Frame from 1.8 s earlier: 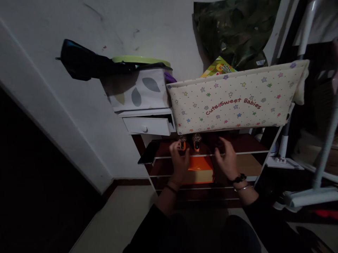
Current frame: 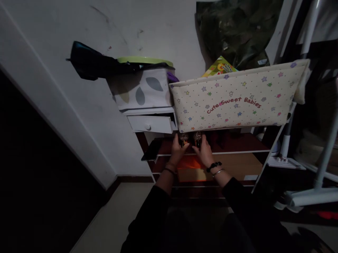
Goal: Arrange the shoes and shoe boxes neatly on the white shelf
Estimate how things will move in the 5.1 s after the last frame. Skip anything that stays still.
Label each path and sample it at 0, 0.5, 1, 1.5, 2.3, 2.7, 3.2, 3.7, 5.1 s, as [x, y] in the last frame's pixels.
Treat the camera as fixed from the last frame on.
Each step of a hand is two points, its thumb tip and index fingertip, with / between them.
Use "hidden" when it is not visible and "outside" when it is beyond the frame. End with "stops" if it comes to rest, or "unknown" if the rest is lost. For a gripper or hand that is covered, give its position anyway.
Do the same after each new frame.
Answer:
right hand: [194, 147]/[201, 132] [195, 145]/[201, 132] [207, 155]/[212, 148] [222, 182]/[232, 144] [243, 217]/[255, 170] [243, 220]/[240, 181] [223, 228]/[230, 236] [217, 228]/[226, 230] [232, 140]/[231, 131]

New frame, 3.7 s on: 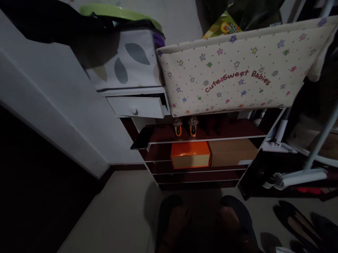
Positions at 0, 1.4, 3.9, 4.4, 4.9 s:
orange shoe box: [191, 155] [191, 155] hidden [177, 156] [176, 156]
left hand: [188, 210]/[189, 212] [177, 195]/[178, 187] unknown
right hand: [210, 209]/[218, 210] [229, 126]/[228, 117] unknown

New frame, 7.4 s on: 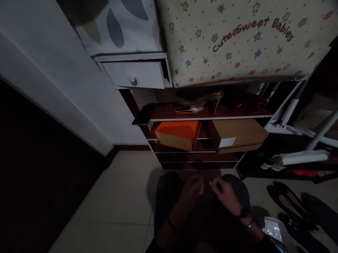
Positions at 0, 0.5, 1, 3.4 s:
orange shoe box: [177, 135] [177, 135] [177, 135] [170, 132]
left hand: [206, 177]/[199, 185] [162, 161]/[174, 180] [160, 163]/[174, 181] [157, 138]/[147, 137]
right hand: [210, 182]/[214, 189] [271, 168]/[253, 190] [269, 166]/[249, 186] [185, 139]/[193, 131]

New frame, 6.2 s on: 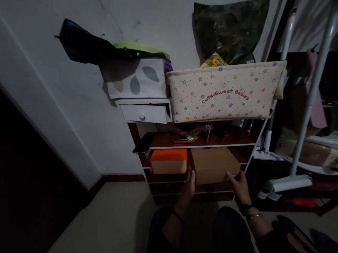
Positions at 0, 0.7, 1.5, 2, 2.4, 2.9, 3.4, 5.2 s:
glittery gold high-heeled shoe: [185, 135] [185, 135] [185, 135] [185, 135] [184, 135] [179, 135] [174, 134] [179, 133]
glittery gold high-heeled shoe: [202, 130] [202, 130] [202, 130] [202, 130] [204, 129] [198, 132] [196, 132] [192, 132]
brown cardboard shoe box: [214, 165] [209, 160] stops
left hand: [193, 170]/[193, 165] [155, 163]/[154, 162] [158, 164]/[152, 162] [187, 146]/[185, 133] [190, 140]/[196, 134] [177, 140]/[181, 130] [176, 131]/[171, 125] [229, 141]/[224, 129]
right hand: [228, 173]/[233, 168] [218, 167]/[222, 163] [223, 170]/[232, 162] [218, 138]/[224, 129] [203, 129]/[204, 128] [202, 133]/[201, 132] [190, 132]/[195, 127] [240, 130]/[242, 130]

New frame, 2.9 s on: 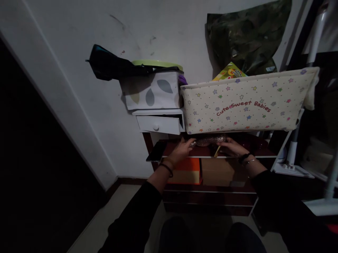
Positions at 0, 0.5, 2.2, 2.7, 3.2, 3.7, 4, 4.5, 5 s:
glittery gold high-heeled shoe: [212, 142] [210, 142] [205, 142] stops
dark red shoe: [245, 143] [245, 143] [242, 142] [245, 142] [238, 141] [220, 141] stops
dark red shoe: [260, 144] [260, 144] [263, 143] [264, 141] [261, 141] [243, 140] [235, 140] [233, 141] [239, 143]
left hand: [190, 149]/[194, 139] [189, 140]/[183, 133] [247, 152]/[240, 138] [242, 149]/[246, 140] [237, 147]/[237, 136] [224, 143]/[215, 133] [223, 142]/[216, 134] [222, 146]/[214, 135] [224, 151]/[213, 139]
right hand: [216, 144]/[215, 141] [203, 141]/[208, 136] [259, 140]/[261, 139] [257, 143]/[262, 137] [254, 142]/[259, 138] [236, 141]/[242, 133] [229, 143]/[234, 134] [229, 148]/[233, 136] [234, 150]/[243, 141]

